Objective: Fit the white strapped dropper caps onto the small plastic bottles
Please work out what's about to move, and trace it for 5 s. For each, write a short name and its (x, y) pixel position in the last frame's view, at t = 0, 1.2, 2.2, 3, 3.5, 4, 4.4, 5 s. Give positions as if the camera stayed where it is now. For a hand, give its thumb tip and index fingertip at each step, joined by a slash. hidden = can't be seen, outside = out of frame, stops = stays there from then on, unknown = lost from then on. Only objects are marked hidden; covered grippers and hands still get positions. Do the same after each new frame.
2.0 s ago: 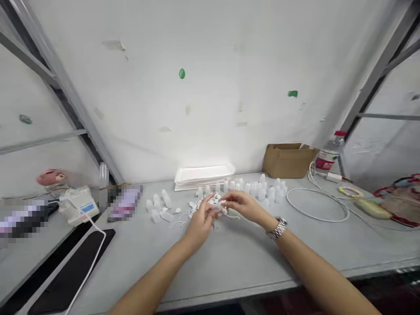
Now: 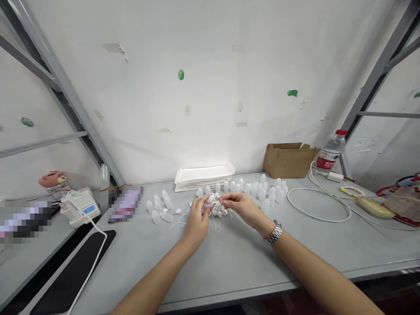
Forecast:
small translucent plastic bottle: (208, 204) (210, 204) (213, 206) (213, 205) (214, 206) (215, 207) (215, 203) (217, 208)
left hand: (209, 205)/(211, 196) (211, 206)/(213, 198) (213, 209)/(218, 199) (212, 209)/(217, 199) (213, 209)/(217, 201) (213, 210)/(218, 203) (213, 209)/(218, 200) (216, 212)/(220, 203)
right hand: (222, 202)/(219, 200) (223, 196)/(223, 202) (225, 195)/(226, 201) (225, 194)/(225, 200) (224, 194)/(225, 200) (223, 197)/(225, 205) (227, 190)/(227, 195) (223, 196)/(227, 204)

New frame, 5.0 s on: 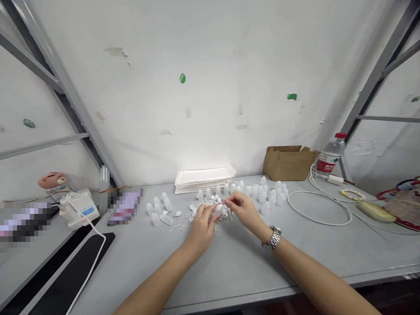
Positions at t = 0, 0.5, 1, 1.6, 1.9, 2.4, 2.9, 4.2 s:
small translucent plastic bottle: (217, 210) (232, 187) (226, 189) stops
white strapped dropper cap: (222, 205) (231, 181) (226, 183) stops
small translucent plastic bottle: (265, 208) (265, 208) (265, 208) (265, 208) (262, 206) (203, 202) (192, 198) (205, 207)
white strapped dropper cap: hidden hidden hidden hidden hidden hidden (228, 206) (223, 197)
left hand: (216, 214)/(220, 206) (209, 207)/(210, 198) (208, 208)/(211, 199) (210, 210)/(213, 201) (210, 209)/(213, 201) (208, 208)/(209, 196) (200, 198)/(198, 197) (213, 208)/(211, 203)
right hand: (223, 199)/(227, 206) (233, 179)/(234, 184) (230, 182)/(232, 187) (260, 198)/(264, 197) (260, 205)/(260, 208) (207, 201)/(202, 201) (231, 206)/(228, 208) (224, 196)/(225, 199)

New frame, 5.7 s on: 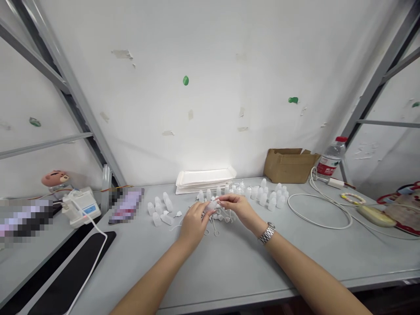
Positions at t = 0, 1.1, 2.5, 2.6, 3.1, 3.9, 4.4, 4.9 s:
left hand: (212, 209)/(212, 204) (212, 211)/(213, 205) (219, 209)/(222, 215) (219, 208)/(223, 216) (218, 208)/(221, 213) (211, 209)/(210, 195) stops
right hand: (219, 202)/(217, 199) (217, 203)/(217, 203) (221, 202)/(218, 204) (221, 202)/(218, 205) (221, 200)/(215, 199) (222, 196)/(215, 198) (228, 204)/(224, 203) (229, 191)/(230, 197)

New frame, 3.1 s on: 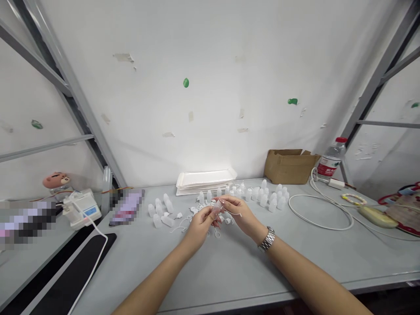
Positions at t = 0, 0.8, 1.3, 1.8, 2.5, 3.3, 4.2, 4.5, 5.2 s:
left hand: (219, 209)/(222, 215) (211, 211)/(210, 196) (210, 209)/(212, 200) (209, 209)/(210, 199) (208, 209)/(212, 196) (212, 212)/(216, 204) (211, 211)/(216, 200) (212, 211)/(216, 201) (217, 211)/(220, 219)
right hand: (221, 201)/(215, 201) (223, 197)/(215, 199) (228, 206)/(225, 204) (229, 192)/(230, 198) (229, 192)/(232, 200) (225, 194)/(228, 204) (229, 193)/(223, 191) (220, 201)/(216, 201) (223, 207)/(222, 208)

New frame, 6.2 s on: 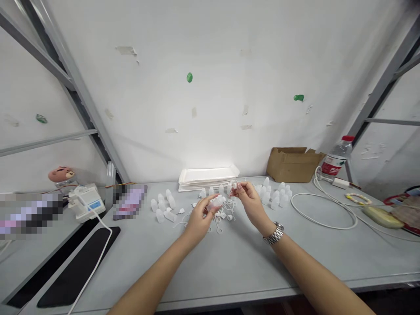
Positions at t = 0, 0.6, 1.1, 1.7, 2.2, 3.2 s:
small translucent plastic bottle: (215, 202) (210, 201) (210, 198) (208, 197) (209, 197) (210, 200)
white strapped dropper cap: (234, 186) (232, 189) (230, 190) stops
left hand: (219, 204)/(219, 196) (211, 205)/(211, 194) (210, 204)/(210, 194) (209, 203)/(207, 191) (210, 203)/(207, 191) (210, 205)/(210, 195)
right hand: (239, 185)/(236, 188) (237, 187)/(234, 191) (234, 188)/(231, 194) (235, 191)/(230, 194) stops

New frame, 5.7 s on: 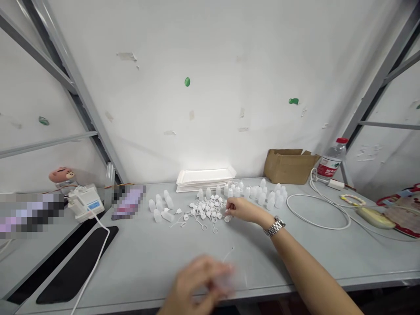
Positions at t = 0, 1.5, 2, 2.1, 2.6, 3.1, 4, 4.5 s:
small translucent plastic bottle: (224, 282) (187, 191) (187, 193) (186, 194) (186, 199) (207, 210) (210, 212) (210, 210)
white strapped dropper cap: (228, 218) (214, 232) (212, 244) (212, 241) (214, 241) (220, 194) (212, 204) (212, 204)
left hand: (218, 259)/(226, 244) (184, 190)/(189, 190) (186, 192)/(188, 190) (186, 192)/(189, 191) (184, 190)/(191, 194) (214, 211)/(213, 212) (216, 216)/(217, 215) (216, 214)/(216, 214)
right hand: (229, 211)/(229, 213) (214, 225)/(214, 225) (215, 246)/(217, 243) (214, 243)/(217, 241) (216, 250)/(214, 241) (222, 196)/(221, 197) (213, 206)/(210, 203) (215, 204)/(210, 201)

